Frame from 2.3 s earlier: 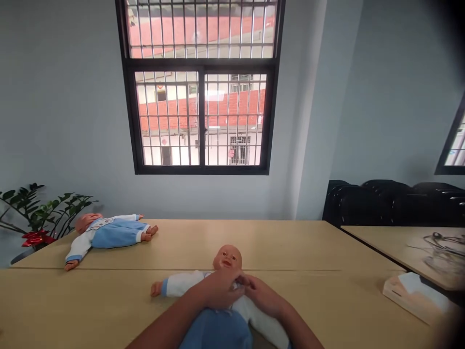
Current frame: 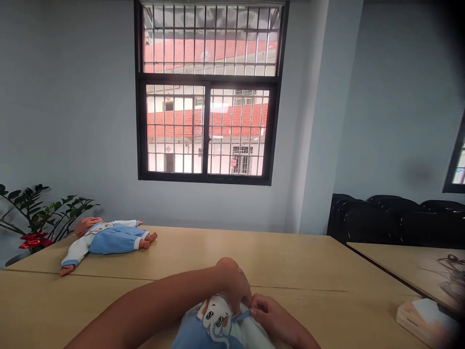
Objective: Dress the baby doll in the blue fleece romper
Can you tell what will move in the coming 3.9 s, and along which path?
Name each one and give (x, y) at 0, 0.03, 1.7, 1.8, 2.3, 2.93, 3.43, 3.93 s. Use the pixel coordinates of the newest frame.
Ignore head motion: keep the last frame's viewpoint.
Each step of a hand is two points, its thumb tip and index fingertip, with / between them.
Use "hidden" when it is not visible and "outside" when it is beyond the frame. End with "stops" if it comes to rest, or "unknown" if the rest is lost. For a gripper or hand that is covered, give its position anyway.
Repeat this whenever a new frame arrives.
baby doll in white bodysuit: (219, 322) (219, 322) (219, 301) (219, 302) (215, 297) (212, 299) (202, 300) (212, 300)
blue fleece romper: (207, 332) (207, 331) (224, 317) (222, 317) (221, 319) (221, 330) (209, 325) (217, 320)
left hand: (239, 318)/(238, 308) (239, 318)/(238, 307) (235, 280)/(235, 276) (237, 280)/(235, 275) (218, 273)/(221, 274) (187, 289)/(190, 281) (188, 293)/(180, 287) (188, 307)/(189, 296)
right hand: (249, 310)/(257, 316) (249, 309)/(257, 317) (243, 300)/(254, 314) (242, 305)/(253, 316) (240, 301)/(246, 312) (237, 296)/(240, 309) (189, 278)/(182, 279) (196, 283)/(198, 289)

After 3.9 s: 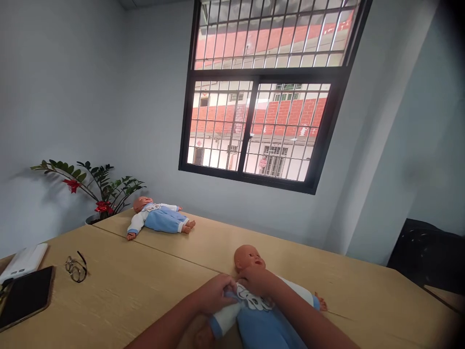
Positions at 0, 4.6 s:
baby doll in white bodysuit: (258, 304) (300, 338)
left hand: (235, 303)/(235, 293) (286, 336)/(295, 326)

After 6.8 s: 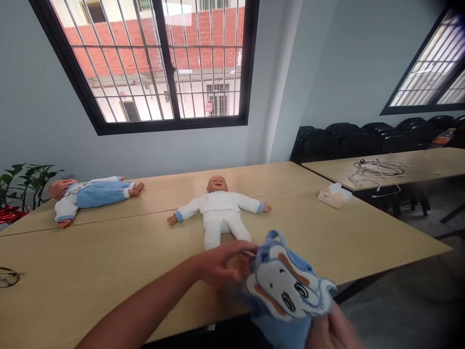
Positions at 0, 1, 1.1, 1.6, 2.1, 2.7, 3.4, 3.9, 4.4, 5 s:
blue fleece romper: (285, 299) (222, 274) (229, 272) (221, 270) (221, 238) (222, 241) (221, 237) (215, 234) (225, 229) (226, 228)
left hand: (249, 283)/(263, 247) (185, 240)/(199, 238) (177, 242)/(186, 238) (203, 294)/(211, 258) (215, 202)/(217, 200) (214, 211)/(208, 218) (209, 203)/(217, 212) (205, 197)/(212, 199) unknown
right hand: (306, 295)/(300, 286) (274, 205)/(273, 218) (280, 195)/(280, 207) (274, 218)/(255, 182) (238, 171)/(228, 181) (216, 203)/(223, 210) (218, 208)/(216, 213) (221, 218)/(211, 212) (224, 212)/(217, 210) (226, 212)/(217, 209)

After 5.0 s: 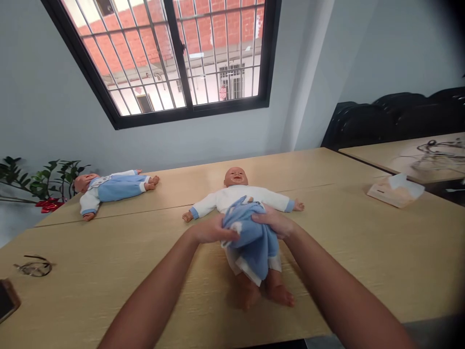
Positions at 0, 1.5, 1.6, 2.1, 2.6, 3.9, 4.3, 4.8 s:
blue fleece romper: (251, 236) (248, 272) (242, 264) (238, 269) (225, 261) (225, 247) (219, 244) (221, 243)
right hand: (251, 217)/(238, 210) (243, 194)/(237, 198) (238, 199)/(235, 198) (220, 222)/(236, 197) (231, 213)/(234, 193) (224, 216)/(233, 199) (224, 217)/(231, 198) (223, 217)/(229, 200)

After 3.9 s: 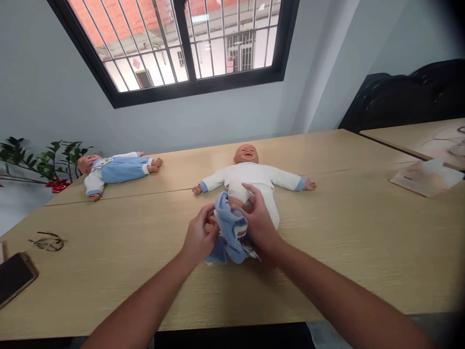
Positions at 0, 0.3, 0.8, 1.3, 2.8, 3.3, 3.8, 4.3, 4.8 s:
baby doll in white bodysuit: (251, 186) (250, 186) (251, 185) (249, 186) (248, 187) (256, 200) (255, 192) stops
blue fleece romper: (232, 233) (227, 230) (229, 229) (229, 231) (244, 216) (244, 216) (254, 230) (251, 224) (258, 228)
left hand: (221, 220)/(219, 204) (212, 213)/(204, 213) (213, 213)/(211, 205) (220, 213)/(215, 210) (227, 256)/(224, 257) (246, 289)/(249, 282) (254, 199)/(249, 185) (229, 171)/(226, 172) (243, 181)/(244, 184)
right hand: (233, 201)/(242, 183) (232, 202)/(240, 182) (232, 202)/(237, 184) (235, 200)/(236, 202) unknown

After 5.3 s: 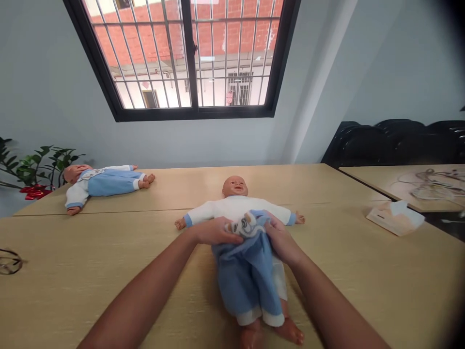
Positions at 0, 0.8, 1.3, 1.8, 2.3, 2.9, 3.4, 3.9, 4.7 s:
blue fleece romper: (246, 264) (242, 259) (239, 254) (246, 256) (250, 257) (250, 259) (243, 253) (261, 291) (254, 257)
left hand: (243, 239)/(244, 234) (243, 243)/(251, 229) (239, 220)/(244, 215) (239, 227)/(247, 216) (249, 264)/(255, 248) (250, 249)/(254, 244) (242, 233)/(249, 231) (258, 295)/(256, 300) (239, 234)/(233, 228)
right hand: (259, 217)/(249, 213) (256, 218)/(248, 216) (258, 241)/(245, 231) (260, 239)/(245, 229) (266, 226)/(253, 221) (272, 220)/(271, 235) (263, 255)/(250, 241) unknown

